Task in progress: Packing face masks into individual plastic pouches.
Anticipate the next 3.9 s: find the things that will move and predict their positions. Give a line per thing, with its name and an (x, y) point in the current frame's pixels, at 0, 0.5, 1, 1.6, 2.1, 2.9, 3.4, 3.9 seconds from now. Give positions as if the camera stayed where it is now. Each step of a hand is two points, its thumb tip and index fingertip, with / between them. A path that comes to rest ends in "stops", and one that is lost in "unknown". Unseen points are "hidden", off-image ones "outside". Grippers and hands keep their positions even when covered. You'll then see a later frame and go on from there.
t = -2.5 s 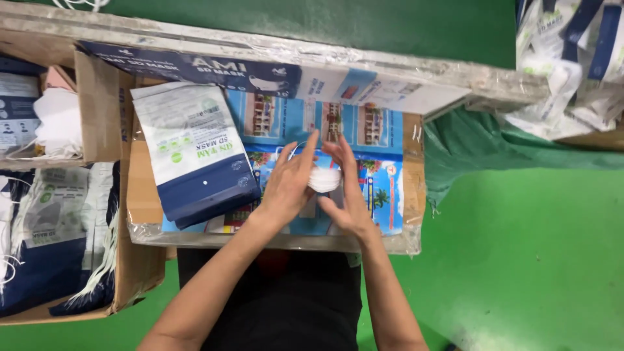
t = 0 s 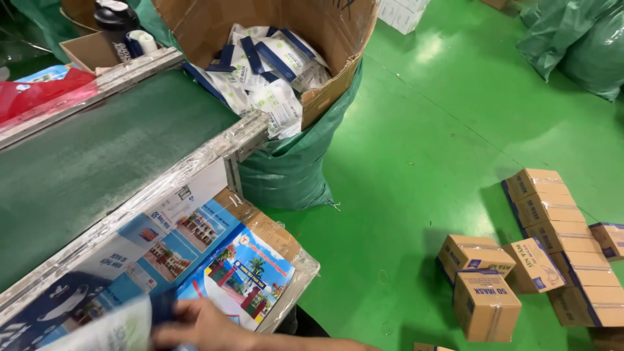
stack of white masks: outside outside outside outside (185, 244) (225, 287) (225, 331) outside
white and navy mask pouch: (109, 329) (180, 349) outside (175, 192) (208, 86) hidden hidden hidden
right hand: (159, 341)/(146, 321) (172, 343)/(168, 332) (175, 350)/(171, 338) (198, 221)/(183, 217) (168, 269)/(156, 250) (204, 313)/(191, 283) (195, 328)/(185, 318) outside

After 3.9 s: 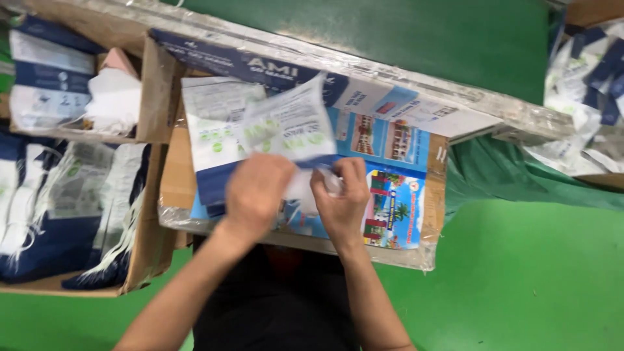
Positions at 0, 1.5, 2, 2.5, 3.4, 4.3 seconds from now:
stack of white masks: outside outside outside outside (353, 194) (266, 191)
white and navy mask pouch: (288, 132) (354, 180) (323, 202) (550, 117) hidden hidden
white and navy mask pouch: (216, 137) (216, 137) (216, 137) (216, 137) (216, 137) (229, 126)
right hand: (318, 172)/(331, 168) (383, 191)/(387, 184) (373, 190)/(377, 186) (502, 165)/(490, 143) (344, 201)/(370, 164) (280, 180)/(282, 161)

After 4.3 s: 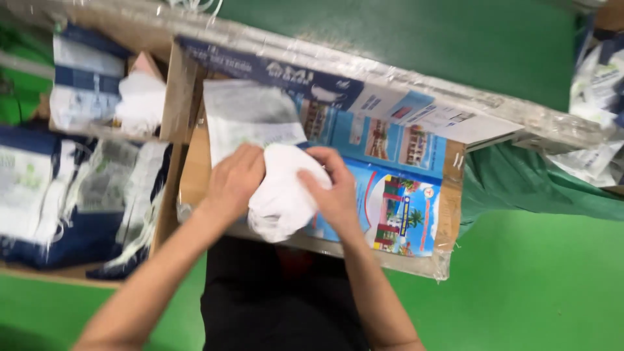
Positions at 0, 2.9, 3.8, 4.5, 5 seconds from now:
stack of white masks: hidden hidden (398, 95) (380, 199) (382, 193)
white and navy mask pouch: (253, 125) (325, 202) hidden hidden hidden
left hand: (266, 169)/(263, 162) (290, 192)/(292, 186) (363, 99)/(388, 75) (364, 219)/(378, 167) (372, 214)/(378, 151)
right hand: (300, 177)/(303, 158) (382, 199)/(396, 179) (424, 146)/(480, 102) (359, 215)/(402, 157) (363, 213)/(404, 168)

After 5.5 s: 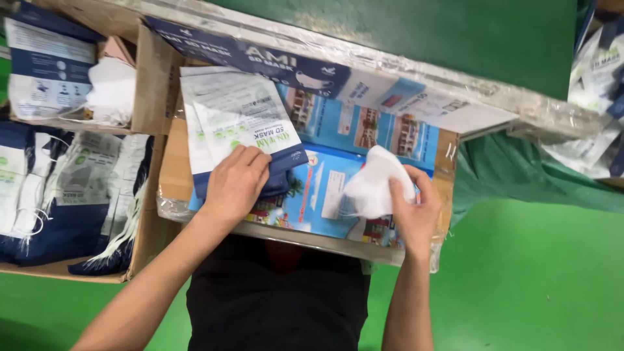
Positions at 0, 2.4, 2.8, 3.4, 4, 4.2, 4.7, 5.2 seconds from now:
stack of white masks: hidden hidden hidden outside (378, 157) (369, 181) (362, 185) (279, 208)
white and navy mask pouch: (246, 125) (322, 188) (295, 192) outside stops
right hand: (394, 179)/(400, 169) (351, 204)/(358, 194) (357, 196)/(358, 191) (496, 174)/(495, 154) (382, 172)/(398, 149) (357, 192)/(381, 158) (376, 186)/(380, 170) (313, 181)/(318, 160)

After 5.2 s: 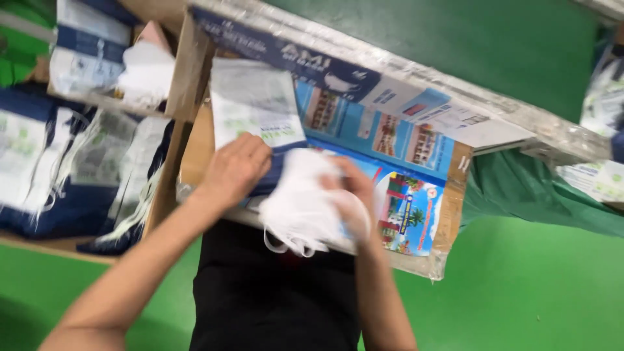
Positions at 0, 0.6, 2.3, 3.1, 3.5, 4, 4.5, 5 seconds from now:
stack of white masks: (304, 198) (345, 203) hidden hidden hidden hidden hidden hidden
stack of white masks: outside outside outside outside outside (406, 102) (392, 202) (388, 210)
white and navy mask pouch: (258, 117) (362, 122) (345, 144) (425, 198) (524, 167) outside stops
left hand: (265, 163)/(263, 158) (332, 175)/(326, 157) (265, 155)/(274, 146) (380, 194)/(373, 186) (306, 22)/outside (353, 103)/(380, 86) (376, 225)/(391, 156) (364, 203)/(398, 167)
right hand: (332, 180)/(338, 160) (379, 169)/(388, 157) (400, 186)/(403, 176) (411, 192)/(414, 190) (509, 198)/(497, 173) (417, 169)/(456, 136) (383, 213)/(420, 177) (371, 221)/(411, 182)

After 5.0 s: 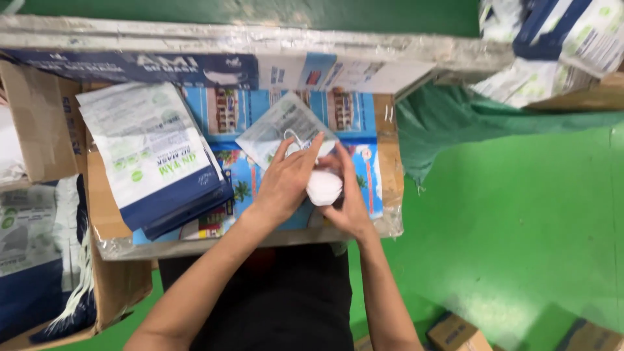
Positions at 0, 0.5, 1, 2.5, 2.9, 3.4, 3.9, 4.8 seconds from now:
stack of white masks: (323, 185) (391, 176) (336, 185) hidden hidden hidden hidden hidden
stack of white masks: outside outside outside outside outside outside outside (289, 172)
white and navy mask pouch: (286, 135) (295, 148) (311, 129) (283, 149) (283, 205) (281, 197) (568, 42) (568, 42)
left hand: (305, 183)/(323, 136) (326, 186)/(326, 169) (313, 170)/(317, 162) unknown
right hand: (315, 201)/(340, 148) (424, 173)/(419, 163) (349, 170)/(350, 164) (321, 169)/(324, 151) (312, 188)/(310, 171) (313, 176)/(315, 169) (471, 131)/(455, 91) (301, 192)/(327, 139)

